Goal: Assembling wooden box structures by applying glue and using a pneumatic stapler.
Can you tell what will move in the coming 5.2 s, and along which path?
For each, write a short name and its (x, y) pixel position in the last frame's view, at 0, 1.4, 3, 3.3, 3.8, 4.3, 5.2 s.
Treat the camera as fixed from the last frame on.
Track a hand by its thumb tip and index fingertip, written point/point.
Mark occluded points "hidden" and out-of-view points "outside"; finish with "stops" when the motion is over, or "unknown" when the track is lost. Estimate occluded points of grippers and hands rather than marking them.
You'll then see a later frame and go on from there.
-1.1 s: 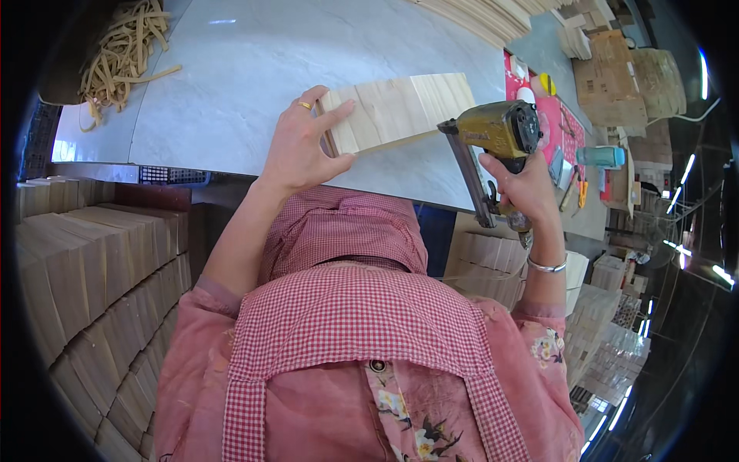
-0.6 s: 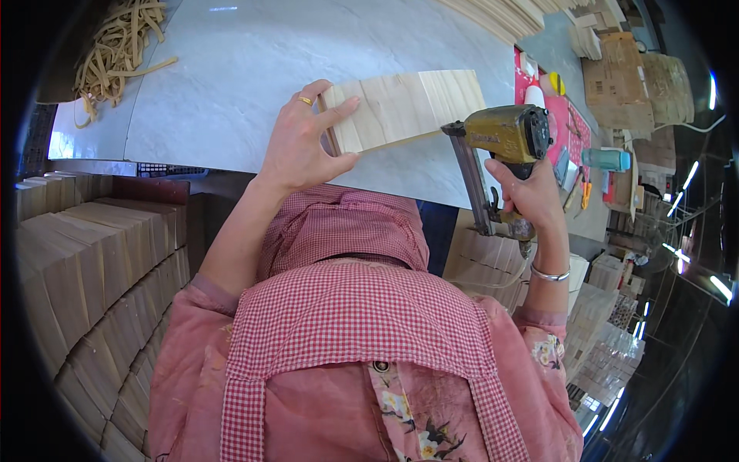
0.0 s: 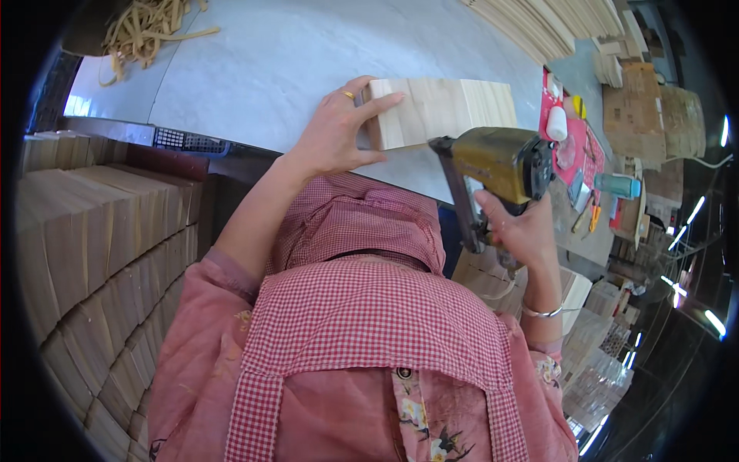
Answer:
gold pneumatic stapler: (494, 171) (459, 134) (457, 75) (471, 66) (526, 92) (520, 90) (520, 80)
pale wooden box structure: (441, 111) (429, 107) (420, 112) (423, 111) (432, 113) stops
left hand: (377, 153)/(398, 95) (382, 148)/(372, 67) (387, 140)/(338, 80) (387, 135)/(338, 76) (442, 140)/(445, 99) stops
right hand: (483, 192)/(491, 185) (447, 166)/(461, 154) (447, 97)/(466, 99) (466, 90)/(482, 88) (519, 109)/(529, 107) (511, 107)/(520, 105) (520, 104)/(528, 106)

